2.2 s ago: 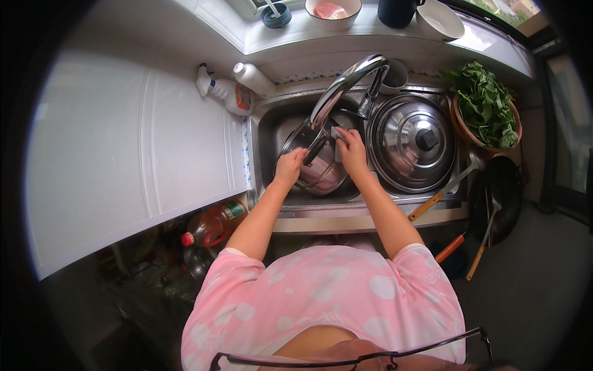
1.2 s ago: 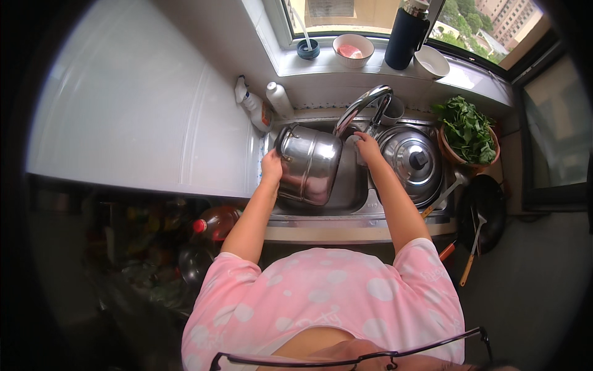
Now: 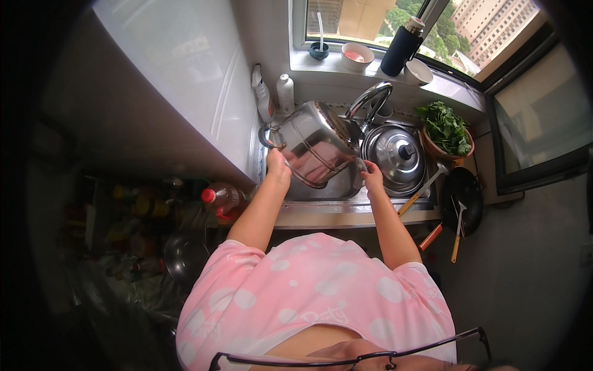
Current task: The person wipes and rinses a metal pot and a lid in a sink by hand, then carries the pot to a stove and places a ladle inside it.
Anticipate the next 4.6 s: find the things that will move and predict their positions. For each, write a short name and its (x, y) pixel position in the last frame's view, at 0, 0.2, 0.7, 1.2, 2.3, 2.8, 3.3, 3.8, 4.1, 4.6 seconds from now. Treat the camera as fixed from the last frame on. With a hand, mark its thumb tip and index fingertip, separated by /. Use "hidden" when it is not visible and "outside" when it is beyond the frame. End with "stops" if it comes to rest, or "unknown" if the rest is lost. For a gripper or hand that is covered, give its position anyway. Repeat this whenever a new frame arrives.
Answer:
stainless steel pot with black handles: (313, 146) (312, 146) (310, 147) (308, 150) (326, 165) (336, 182) (331, 183) (323, 179) (322, 177) (325, 186)
gray dishcloth: (360, 172) (360, 171) (360, 177) (358, 181) (375, 213) stops
left hand: (272, 141)/(284, 142) (272, 142)/(283, 142) (269, 143)/(282, 146) (272, 144)/(283, 151) (310, 151)/(305, 161) (362, 198)/(348, 200) (300, 185)/(280, 171) (277, 173)/(278, 173) (274, 180)/(275, 180) (275, 206)/(271, 200)
right hand: (361, 174)/(362, 162) (360, 175)/(361, 163) (360, 179)/(361, 168) (360, 183)/(363, 170) (364, 175)/(362, 164) (366, 179)/(360, 182) (365, 197)/(363, 185) (362, 196)/(359, 181) (363, 193)/(363, 167) (369, 188)/(365, 163)

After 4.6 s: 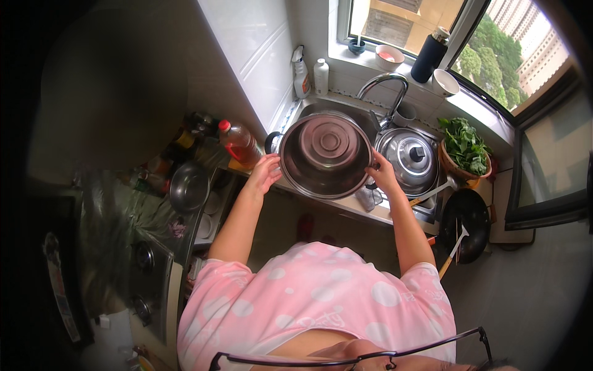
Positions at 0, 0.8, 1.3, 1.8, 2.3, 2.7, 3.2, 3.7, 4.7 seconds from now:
stainless steel pot with black handles: (326, 155) (314, 164) (320, 162) (326, 165) (325, 165) (326, 163) (325, 161) (325, 163) (315, 167)
metal ladle with wooden handle: (431, 193) (431, 193) (431, 193) (426, 197) (428, 196) (410, 169) (335, 177) (331, 175) (325, 185)
left hand: (276, 158)/(276, 155) (262, 165)/(262, 148) (275, 176)/(282, 166) (278, 184)/(285, 174) (280, 187)/(285, 178) (287, 184)/(292, 180) (290, 182)/(297, 179) (289, 186)/(298, 183) (284, 194)/(289, 185)
right hand: (367, 170)/(370, 146) (360, 155)/(358, 138) (361, 154)/(359, 137) (405, 203)/(414, 205) (403, 205)/(410, 206) (405, 215)/(411, 207) (379, 182)/(373, 179) (368, 185)/(365, 181) (360, 173)/(360, 158)

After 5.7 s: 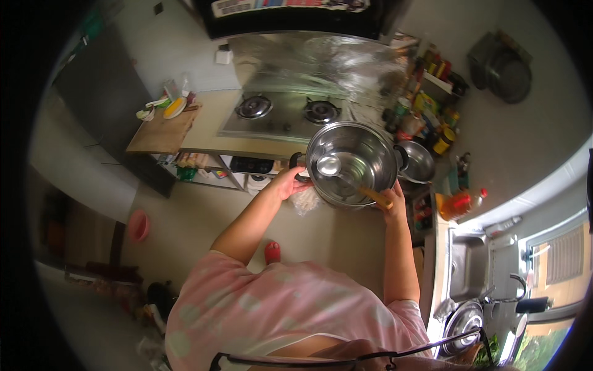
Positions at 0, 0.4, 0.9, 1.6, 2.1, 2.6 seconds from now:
stainless steel pot with black handles: (351, 164) (279, 125) (251, 96) (249, 84) (248, 83) (242, 77)
metal ladle with wooden handle: (354, 185) (283, 140) (255, 107) (248, 92) (246, 93) (241, 84)
left hand: (305, 168)/(309, 169) (245, 135)/(250, 138) (221, 109)/(224, 113) (225, 90)/(227, 92) (228, 94)/(230, 94) (253, 87)/(255, 86)
right hand: (384, 194)/(388, 175) (314, 148)/(322, 135) (279, 111)/(289, 103) (265, 99)/(278, 95) (264, 104)/(277, 99) (294, 111)/(288, 115)

